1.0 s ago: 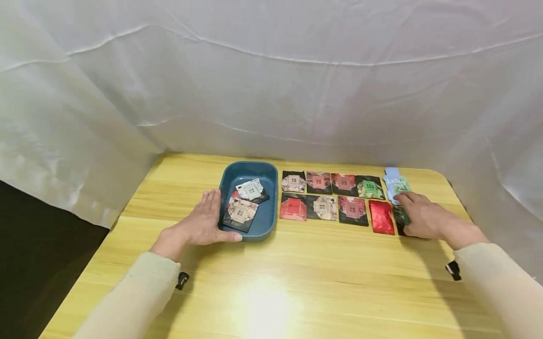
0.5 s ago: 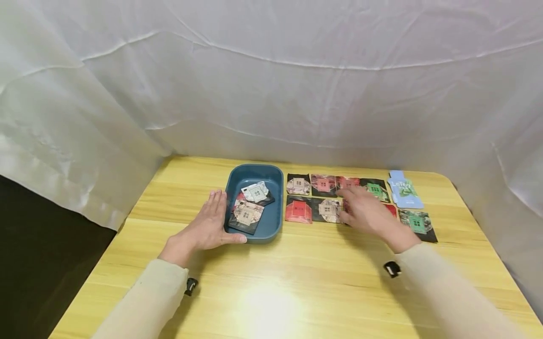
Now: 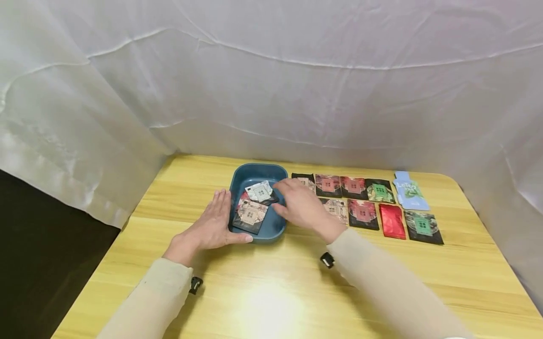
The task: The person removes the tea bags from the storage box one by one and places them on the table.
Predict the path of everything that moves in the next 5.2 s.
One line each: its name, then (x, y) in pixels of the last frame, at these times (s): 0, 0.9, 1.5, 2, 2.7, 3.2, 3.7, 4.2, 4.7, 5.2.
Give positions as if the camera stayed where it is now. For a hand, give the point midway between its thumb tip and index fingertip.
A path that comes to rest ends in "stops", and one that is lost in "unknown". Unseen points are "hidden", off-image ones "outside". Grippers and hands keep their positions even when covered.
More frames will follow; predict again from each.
beige and black tea bag: (249, 216) (247, 215) (248, 215) (248, 212) (288, 201) (309, 239) (305, 243) (306, 242) (301, 244) (301, 244)
right hand: (274, 196) (249, 214) (252, 214) (252, 213) (292, 204) (312, 238) (307, 246) (306, 240) (302, 217) (265, 200)

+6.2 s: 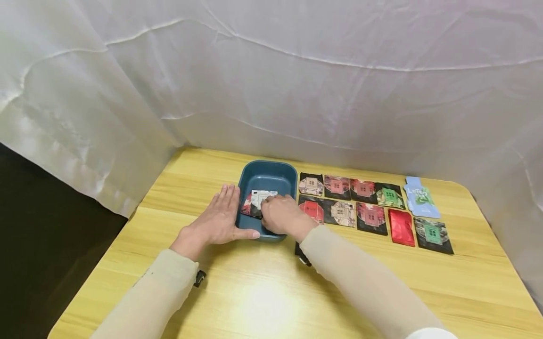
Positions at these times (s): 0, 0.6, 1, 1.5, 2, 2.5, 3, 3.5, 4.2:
white and black tea bag: (263, 202) (258, 204) (260, 205) (267, 197) (306, 207) (351, 232) (352, 242) stops
right hand: (266, 214) (262, 208) (263, 205) (272, 200) (309, 211) (349, 235) (351, 242) (347, 245) (316, 211)

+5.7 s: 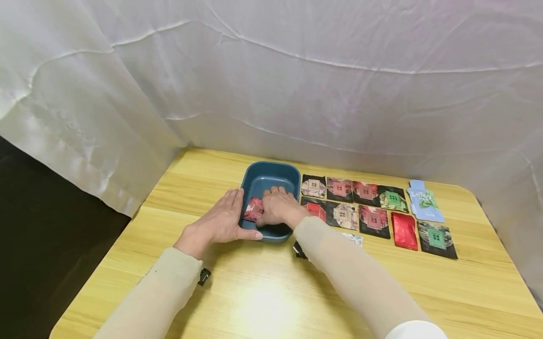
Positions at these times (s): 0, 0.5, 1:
red and black tea bag: (255, 210) (256, 207) (291, 206)
right hand: (263, 211) (263, 208) (300, 211)

